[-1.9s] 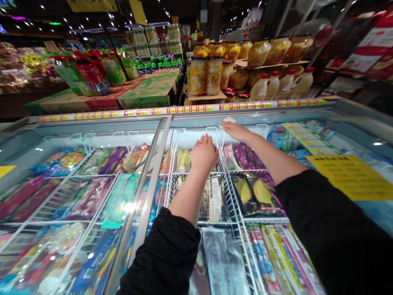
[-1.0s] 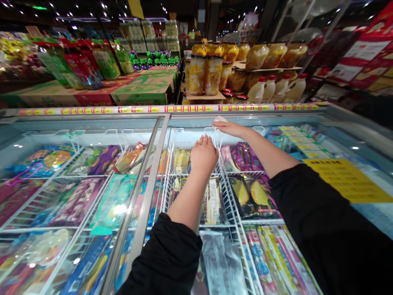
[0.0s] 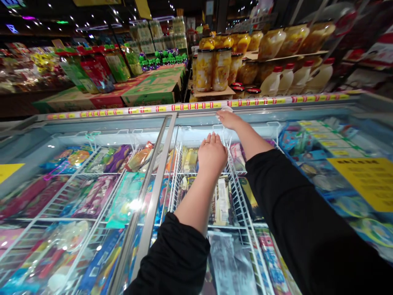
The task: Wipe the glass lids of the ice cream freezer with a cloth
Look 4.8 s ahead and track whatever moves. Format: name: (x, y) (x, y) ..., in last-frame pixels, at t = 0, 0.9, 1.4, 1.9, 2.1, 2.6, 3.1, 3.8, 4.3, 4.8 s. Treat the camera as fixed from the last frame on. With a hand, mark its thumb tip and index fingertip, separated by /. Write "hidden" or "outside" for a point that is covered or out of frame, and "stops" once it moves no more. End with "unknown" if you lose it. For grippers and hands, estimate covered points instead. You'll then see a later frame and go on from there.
small white cloth: (226, 111) (231, 111) (234, 111) (235, 112) (231, 118) (238, 124) (240, 128) (246, 130) (251, 142) (254, 149)
right hand: (217, 118)/(213, 114) (223, 117)/(219, 112) (227, 118)/(223, 112) (227, 120)/(223, 114) (228, 127)/(221, 121) (235, 135)/(226, 127) (237, 138)/(228, 130) (241, 141)/(232, 132) (247, 152)/(237, 141) (250, 162)/(237, 149)

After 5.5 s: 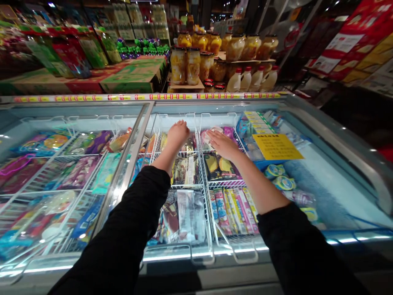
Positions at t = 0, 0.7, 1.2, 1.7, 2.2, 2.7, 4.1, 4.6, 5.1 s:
small white cloth: (213, 134) (213, 149) (209, 143) (214, 138) (216, 143) (222, 149) (221, 175) (218, 184) (214, 190)
left hand: (185, 129)/(186, 125) (191, 167)/(190, 154) (192, 174)/(193, 159) (195, 173)/(195, 157) stops
right hand: (209, 142)/(202, 132) (210, 161)/(202, 149) (205, 154)/(199, 143) (209, 146)/(205, 136) (212, 150)/(208, 139) (215, 158)/(212, 145) (217, 187)/(207, 171) (217, 198)/(204, 182) (215, 205)/(200, 189)

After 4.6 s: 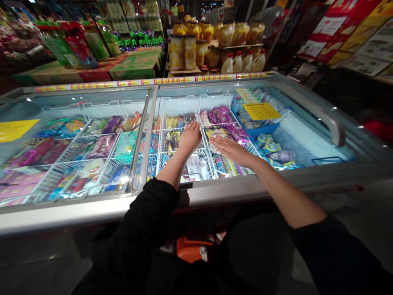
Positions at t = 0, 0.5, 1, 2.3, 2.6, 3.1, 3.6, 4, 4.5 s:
small white cloth: (217, 138) (214, 142) (215, 143) (228, 165) (220, 159) (227, 177) (222, 182) (226, 180) (227, 180)
left hand: (199, 132)/(200, 122) (199, 132)/(199, 123) (199, 135)/(200, 126) (203, 163)/(205, 150) (203, 163)/(205, 150) (203, 163)/(205, 150) (202, 164)/(205, 150) (203, 164)/(205, 149) (204, 169)/(204, 152)
right hand: (217, 148)/(207, 139) (216, 152)/(204, 143) (216, 153)/(204, 144) (229, 169)/(215, 164) (222, 166)/(208, 158) (231, 178)/(216, 174) (231, 186)/(214, 178) (227, 188)/(214, 178) (224, 193)/(213, 184)

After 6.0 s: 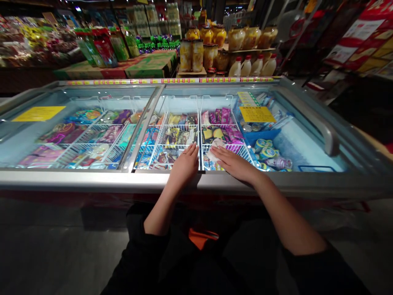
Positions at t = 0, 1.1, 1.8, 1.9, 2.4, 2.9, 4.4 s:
small white cloth: (216, 150) (219, 141) (213, 132) (212, 132) (211, 131) (216, 124) (214, 123)
left hand: (197, 157)/(200, 147) (196, 158)/(199, 147) (196, 157)/(198, 147) (196, 157)/(198, 147) (200, 139)/(200, 131) (201, 129)/(201, 121) (199, 130)/(201, 122)
right hand: (216, 160)/(207, 149) (216, 150)/(208, 144) (212, 140)/(203, 135) (211, 142)/(202, 137) (210, 137)/(201, 134) (212, 133)/(205, 124) (213, 131)/(207, 123)

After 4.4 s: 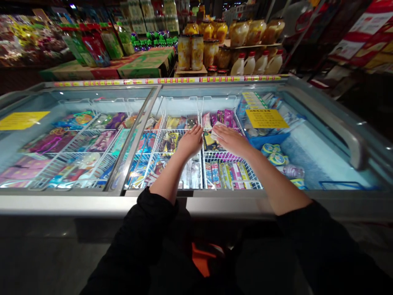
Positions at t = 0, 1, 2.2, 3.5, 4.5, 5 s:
small white cloth: (219, 129) (216, 124) (212, 120) (214, 123) (213, 123) (212, 121)
left hand: (202, 137)/(204, 128) (201, 137)/(203, 128) (201, 137)/(204, 128) (201, 138)/(204, 128) (205, 129)/(205, 120) (202, 128)/(203, 119)
right hand: (217, 138)/(210, 129) (214, 132)/(207, 124) (212, 127)/(206, 120) (212, 131)/(206, 123) (214, 126)/(210, 120) (214, 128)/(208, 121)

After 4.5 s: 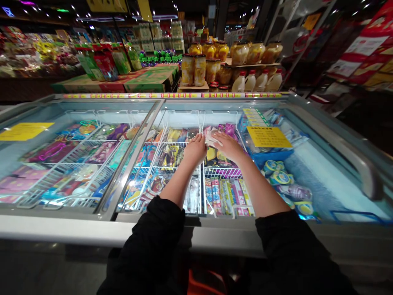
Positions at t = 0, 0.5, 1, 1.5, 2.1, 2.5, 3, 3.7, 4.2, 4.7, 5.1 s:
small white cloth: (214, 138) (212, 137) (214, 139) (211, 136) (209, 134) (213, 130) (221, 128) (220, 126) (214, 133) (211, 131) (212, 125)
left hand: (205, 145)/(205, 135) (202, 143)/(203, 134) (203, 143)/(203, 135) (203, 143)/(203, 135) (202, 143)/(203, 135) (203, 143)/(203, 135) (202, 142)/(204, 135) (203, 142)/(204, 133) (203, 141)/(204, 132) (205, 133)/(205, 126) (206, 133)/(205, 125)
right hand: (215, 142)/(210, 135) (215, 143)/(208, 136) (216, 144)/(208, 136) (214, 142)/(207, 134) (211, 140)/(205, 132) (214, 133)/(209, 126) (222, 133)/(214, 127) (219, 130)/(213, 124) (216, 137)/(208, 130) (215, 134)/(208, 127) (212, 128)/(207, 122)

